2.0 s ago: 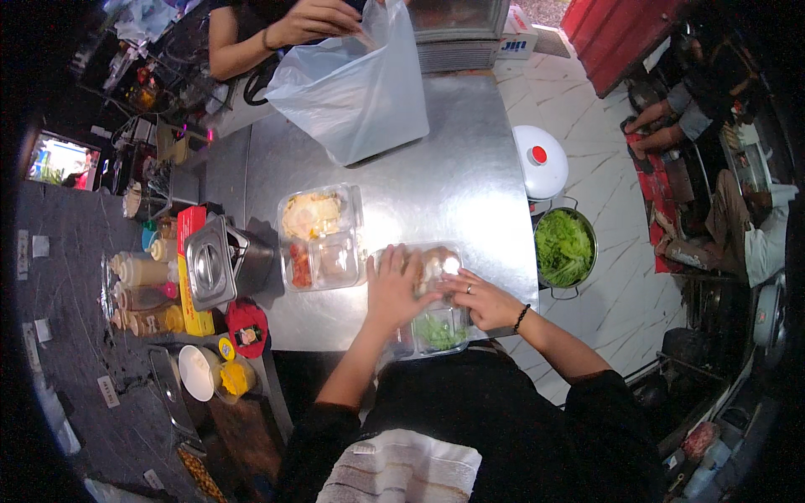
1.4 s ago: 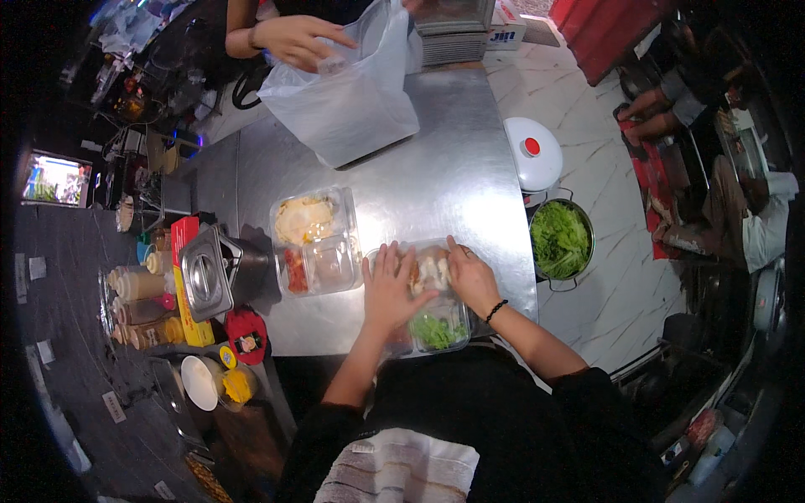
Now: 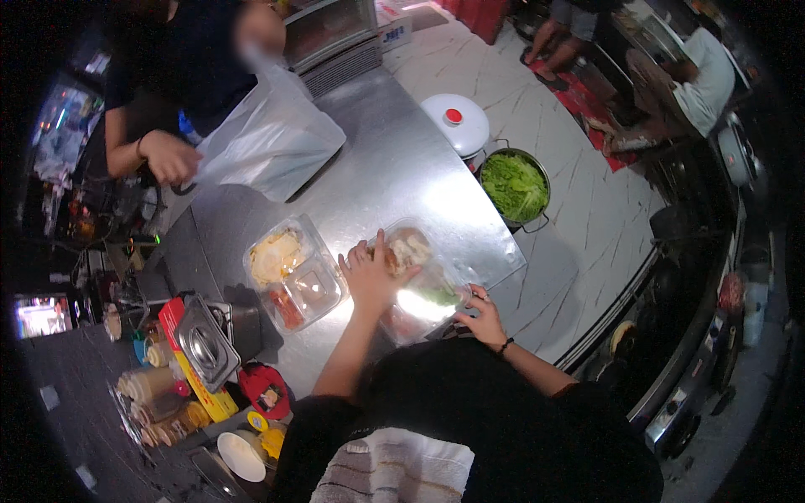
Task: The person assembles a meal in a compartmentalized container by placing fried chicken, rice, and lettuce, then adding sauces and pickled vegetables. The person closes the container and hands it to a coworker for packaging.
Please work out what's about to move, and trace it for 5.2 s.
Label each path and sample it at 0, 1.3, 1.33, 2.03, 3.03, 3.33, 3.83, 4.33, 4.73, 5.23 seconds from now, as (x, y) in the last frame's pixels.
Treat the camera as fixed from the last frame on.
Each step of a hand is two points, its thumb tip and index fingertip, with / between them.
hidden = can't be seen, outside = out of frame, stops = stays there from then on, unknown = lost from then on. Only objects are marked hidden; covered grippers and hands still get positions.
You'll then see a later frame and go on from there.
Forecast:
clear container with chicken and lettuce: (414, 285) (410, 294) (407, 292) (385, 283) (383, 242) (369, 253) (377, 253) (402, 252) (423, 265) (421, 260)
left hand: (419, 270)/(377, 232) (425, 277)/(383, 242) (424, 276)/(383, 242) (421, 258)/(390, 217) (402, 260)/(358, 234) (407, 262)/(354, 258) (400, 247)/(357, 224) (408, 242)/(377, 210) (423, 270)/(379, 251) (424, 245)/(388, 213)
right hand: (454, 315)/(455, 297) (470, 294)/(476, 280) (470, 292)/(475, 275) (454, 268)/(455, 242) (407, 218)/(404, 192) (394, 229)/(379, 197) (398, 215)/(391, 188) (402, 233)/(396, 206) (454, 236)/(458, 215) (437, 224)/(442, 200)

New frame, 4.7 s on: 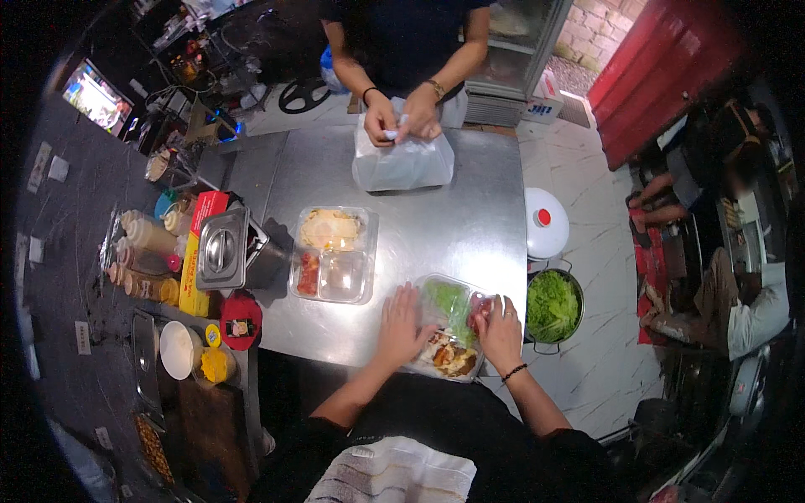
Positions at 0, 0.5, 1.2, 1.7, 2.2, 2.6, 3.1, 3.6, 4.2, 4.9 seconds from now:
clear container with chicken and lettuce: (447, 328) (448, 324) (395, 347) (395, 347) (395, 347) hidden hidden hidden hidden hidden
clear container with rice, egg and kimchi: (333, 255) (333, 255) (341, 248) (342, 273) (388, 293) (438, 319) stops
small white order slip: (34, 250) (34, 250) (34, 250) (34, 250) (34, 250) (34, 250) (34, 250) (41, 245) (103, 121) (122, 125)
left hand: (436, 325)/(414, 286) (452, 307)/(443, 262) (323, 250)/(311, 246) (320, 292)/(303, 265) (354, 321)/(337, 275) (408, 341)/(391, 298) (69, 218)/(66, 222) (33, 251)/(39, 267) (105, 113)/(109, 116) (124, 119)/(115, 124)
right hand: (479, 316)/(494, 301) (473, 298)/(490, 280) (443, 348)/(454, 358) (376, 254)/(381, 244) (435, 280)/(438, 264) (482, 311)/(483, 295) (553, 289)/(552, 274) (531, 292)/(539, 285) (513, 307)/(523, 301) (512, 350)/(515, 340)

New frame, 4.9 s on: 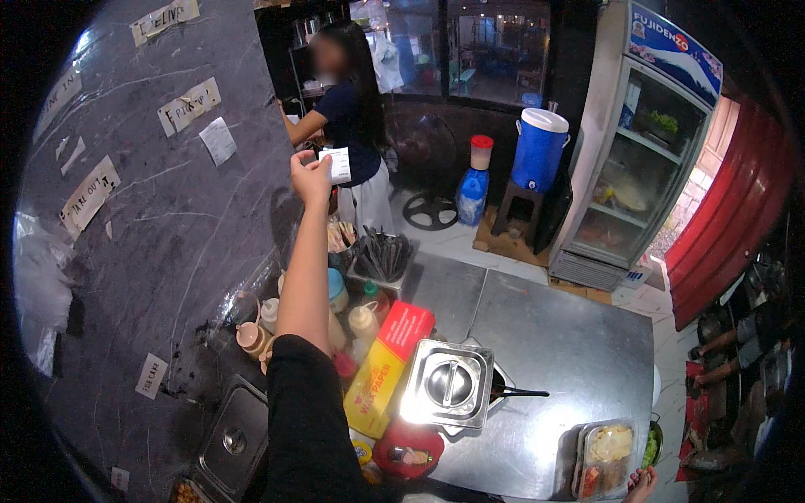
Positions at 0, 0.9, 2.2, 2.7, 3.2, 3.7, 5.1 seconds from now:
clear container with rice, egg and kimchi: (604, 460) (604, 460) (604, 460) (604, 460) (604, 460) (604, 460) (590, 365)
small white order slip: (335, 165) (380, 183) hidden hidden hidden hidden hidden
white printed order slip: (218, 141) (218, 141) (218, 141) (262, 103) (582, 452) (587, 460) (583, 339)
left hand: (329, 157)/(311, 153) (370, 175)/(370, 166) (229, 162)/(219, 167) (256, 111)/(254, 127) (580, 458)/(579, 448) (585, 464)/(586, 445) (510, 470)/(491, 463)
right hand: (648, 472)/(647, 467) (642, 487)/(643, 482) (637, 463)/(642, 456) (629, 471)/(634, 465) (638, 467)/(643, 462) (606, 461)/(608, 447) (610, 372)/(592, 374)

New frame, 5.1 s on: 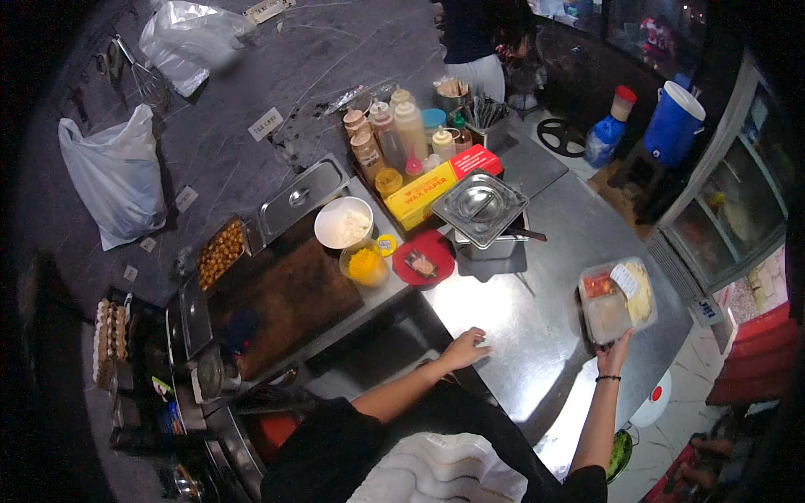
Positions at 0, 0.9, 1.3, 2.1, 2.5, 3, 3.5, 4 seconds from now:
small dark green object: hidden hidden hidden hidden (599, 473) (643, 446) (679, 416) (708, 388)
left hand: (492, 348)/(483, 334) (439, 284)/(446, 271) (460, 430)/(473, 430) (503, 458)/(503, 455) (588, 481)/(592, 475) (581, 497)/(579, 491) (628, 486)/(625, 481) (708, 398)/(703, 392)
right hand: (631, 328)/(616, 324) (419, 443)/(419, 449) (396, 455)/(394, 457) outside outside outside outside (706, 450)/(702, 450)

